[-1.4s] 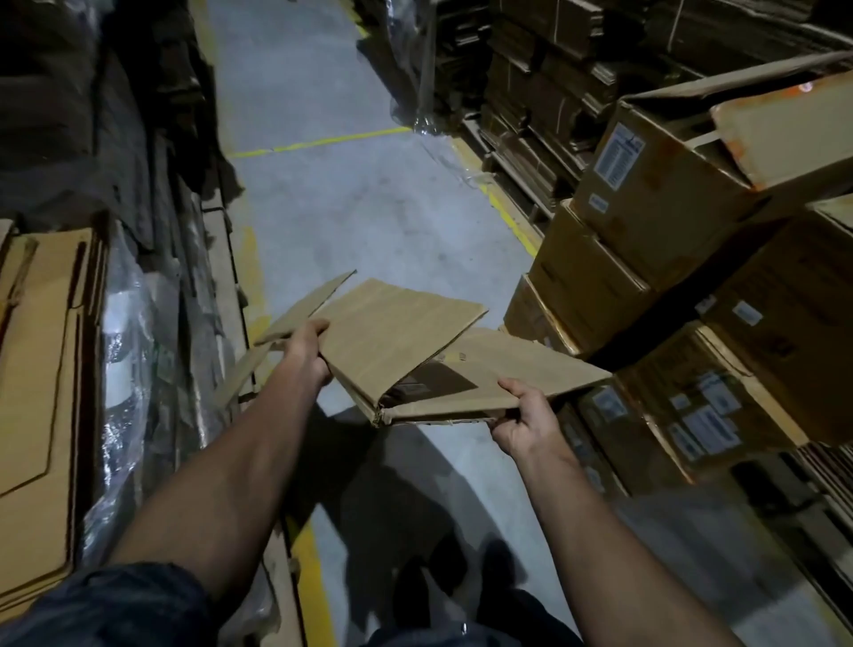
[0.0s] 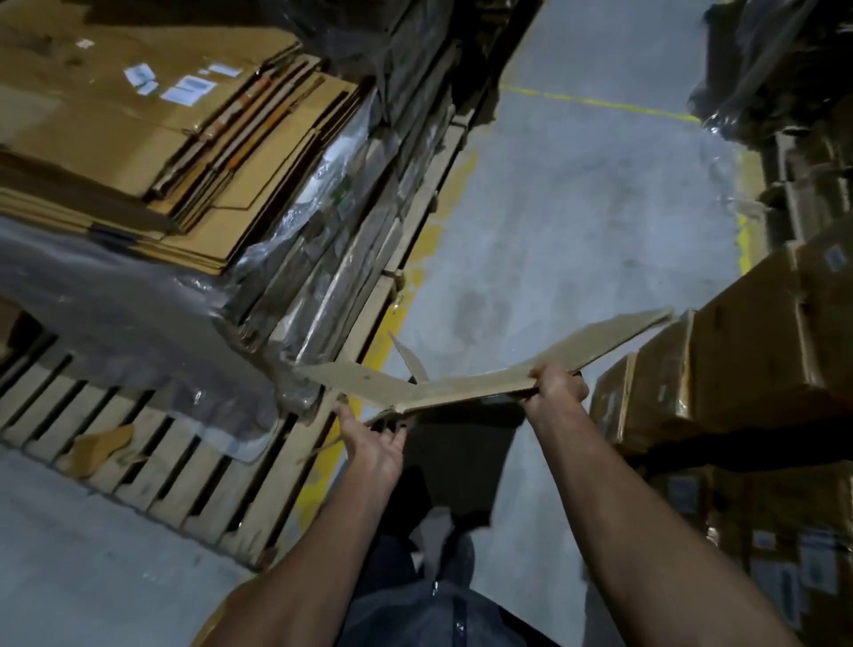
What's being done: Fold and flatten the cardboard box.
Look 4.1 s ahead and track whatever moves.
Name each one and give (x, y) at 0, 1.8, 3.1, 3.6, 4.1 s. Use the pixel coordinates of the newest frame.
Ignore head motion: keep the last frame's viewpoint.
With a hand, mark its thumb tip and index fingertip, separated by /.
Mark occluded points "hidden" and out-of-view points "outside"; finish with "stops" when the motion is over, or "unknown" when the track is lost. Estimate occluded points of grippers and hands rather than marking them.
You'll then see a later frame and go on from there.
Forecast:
flattened tan cardboard box with white label and yellow tape: (467, 383) (474, 330) (440, 255) (488, 327) (480, 399)
left hand: (341, 396)/(376, 415) (340, 298)/(327, 320) (284, 226)/(288, 246) (334, 300)/(323, 322) (350, 430)/(340, 437)
right hand: (529, 377)/(553, 360) (575, 404)/(580, 422) (547, 351)/(540, 353) (576, 354)/(574, 352) (574, 395)/(582, 380)

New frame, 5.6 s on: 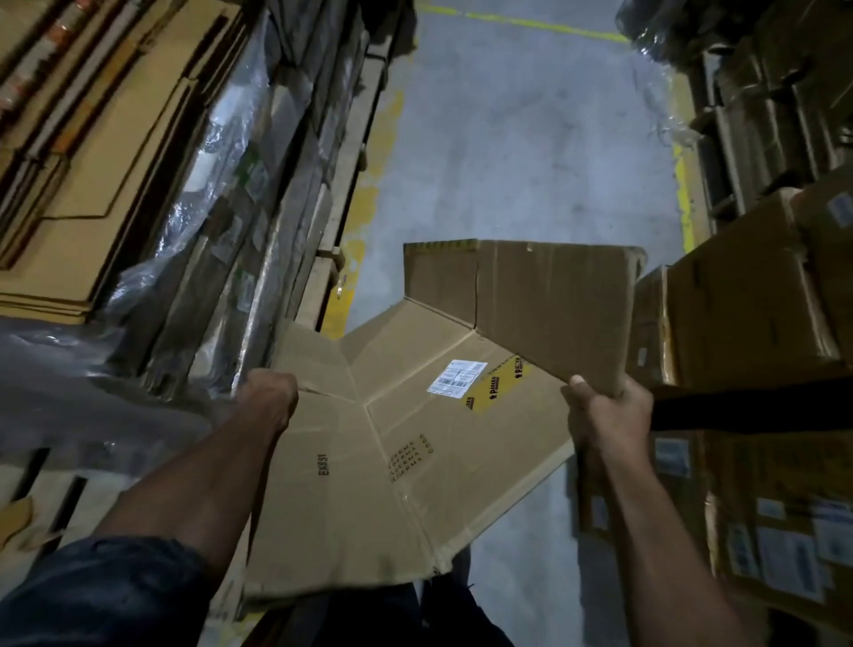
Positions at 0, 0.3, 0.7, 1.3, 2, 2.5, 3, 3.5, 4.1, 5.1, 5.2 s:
flattened tan cardboard box with white label and yellow tape: (440, 400) (453, 401) (459, 362) (393, 291) (86, 178) (87, 157) outside outside outside outside outside
left hand: (288, 380)/(278, 378) (287, 362)/(270, 367) (283, 274)/(262, 280) (108, 182)/(135, 241) outside outside outside outside outside outside outside
right hand: (577, 376)/(588, 358) (635, 400)/(649, 399) (658, 448)/(657, 454) (602, 413)/(573, 418) (298, 138)/(296, 162) (256, 93)/(275, 107) outside (52, 17)/outside (29, 18)/outside (1, 28)/outside (7, 24)/outside

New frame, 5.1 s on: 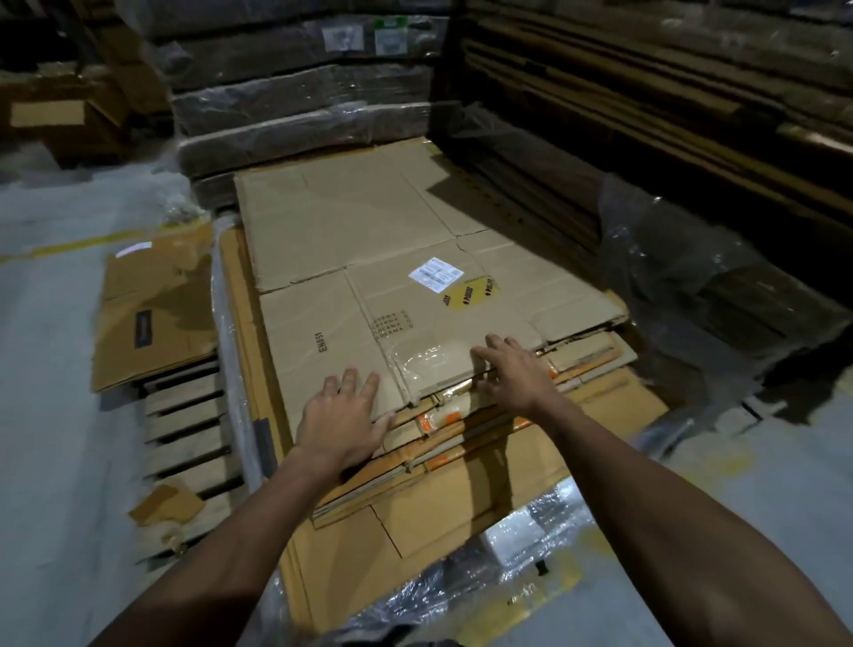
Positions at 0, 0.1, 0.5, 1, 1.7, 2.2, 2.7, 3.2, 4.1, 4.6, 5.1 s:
left hand: (395, 408)/(372, 365) (394, 408)/(372, 370) (417, 444)/(407, 427) outside unknown
right hand: (478, 383)/(470, 351) (484, 392)/(483, 360) (534, 496)/(557, 476) outside unknown

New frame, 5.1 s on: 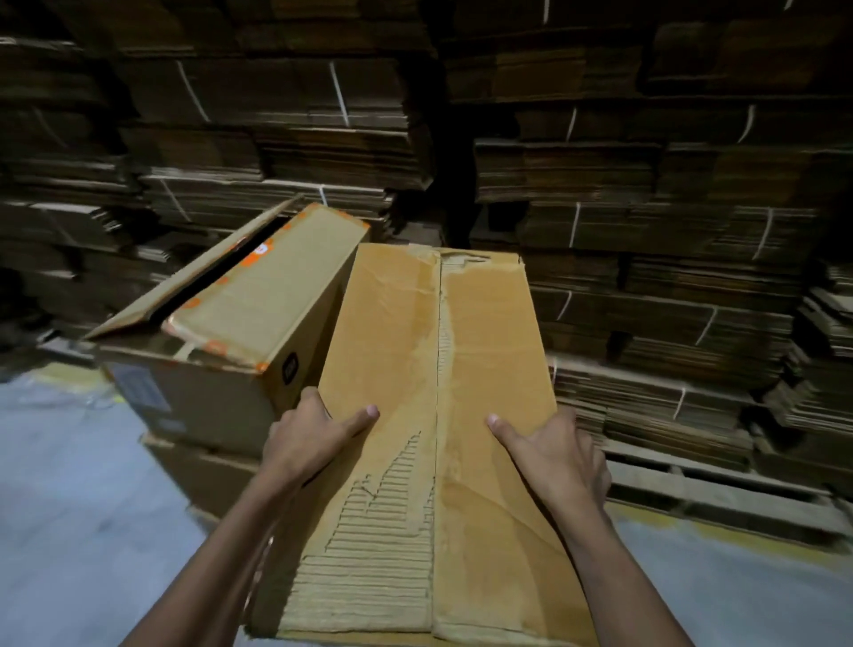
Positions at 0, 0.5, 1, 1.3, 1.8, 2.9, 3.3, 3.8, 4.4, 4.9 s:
brown boAt cardboard box with torn flaps: (433, 434) (439, 571) outside outside outside outside outside outside outside outside
left hand: (374, 403)/(328, 408) outside/(271, 611) outside outside outside outside outside outside outside outside
right hand: (493, 414)/(553, 417) (538, 628)/(605, 596) outside outside outside outside outside outside outside outside

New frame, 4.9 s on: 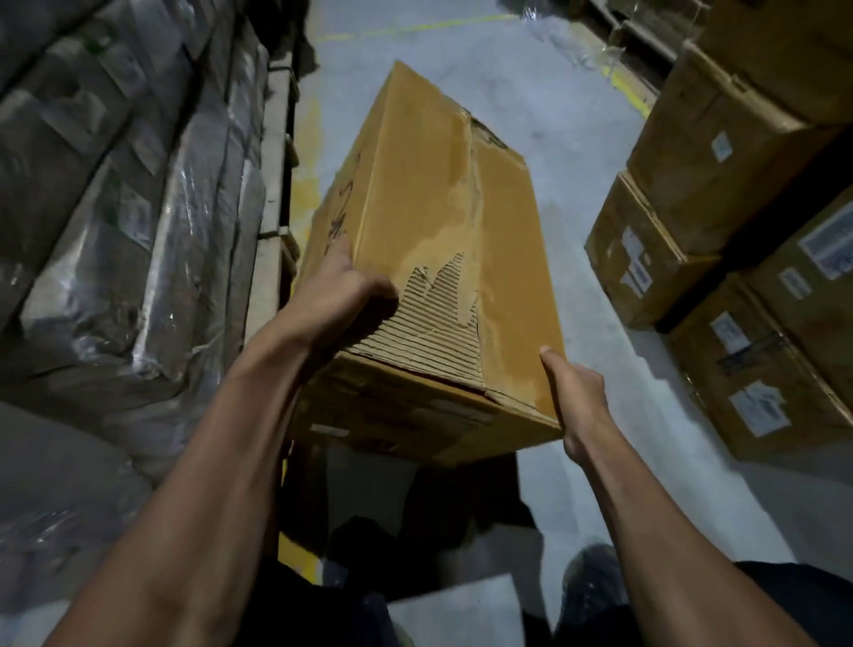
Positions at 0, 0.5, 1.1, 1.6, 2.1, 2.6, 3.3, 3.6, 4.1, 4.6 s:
brown boAt cardboard box with torn flaps: (426, 273) (417, 319) (478, 357) (466, 339) (420, 329) (406, 352) (428, 354) (419, 338) (398, 349) (398, 374)
left hand: (391, 288)/(377, 251) (464, 329)/(437, 300) (436, 412)/(432, 420) (432, 390)/(429, 392) (428, 384)/(410, 369) (398, 465)/(393, 424) (435, 494)/(423, 486) (402, 478)/(407, 466) (415, 491)/(422, 476) (350, 422)/(326, 389)
right hand: (538, 346)/(529, 375) (535, 390)/(507, 423) (560, 394)/(579, 410) (545, 369)/(549, 384) (498, 379)/(515, 380) (394, 389)/(453, 354) (502, 372)/(536, 356) (496, 360)/(509, 349) (509, 411)/(511, 417) (502, 415)/(513, 404)

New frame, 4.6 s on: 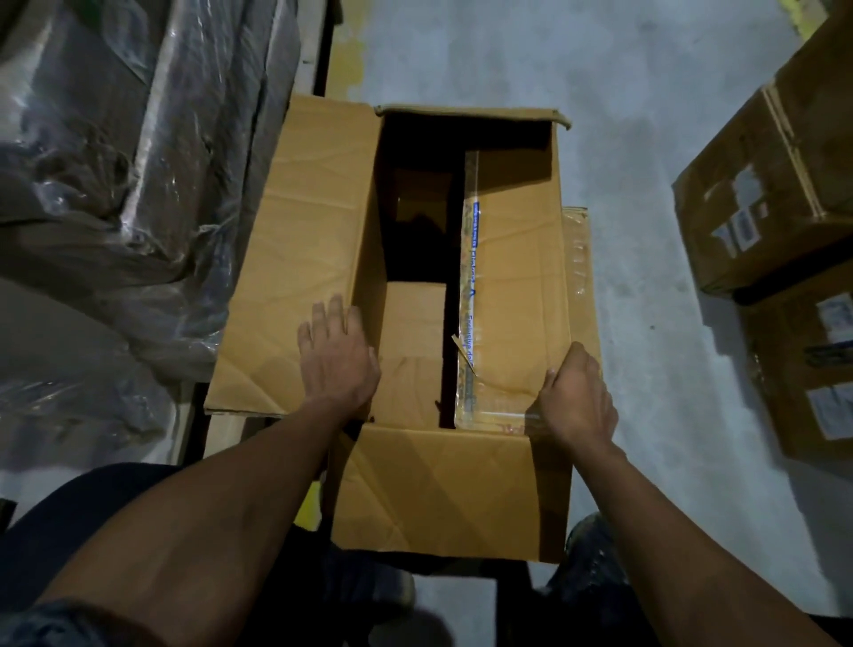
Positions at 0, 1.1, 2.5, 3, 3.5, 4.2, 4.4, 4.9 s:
brown boAt cardboard box with torn flaps: (440, 300) (475, 298) (497, 307) (505, 298) (551, 277) (589, 235) (567, 227) outside
left hand: (376, 345)/(352, 303) (385, 348)/(370, 304) (388, 348)/(366, 305) (386, 335)/(382, 304) (366, 331)/(369, 293) (411, 263)/(366, 199) (396, 257)/(383, 194) outside
right hand: (555, 370)/(569, 358) (517, 344)/(551, 286) (585, 390)/(591, 397) (630, 382)/(626, 385) (720, 404)/(709, 402) (744, 369)/(748, 357) (717, 354)/(729, 345) outside

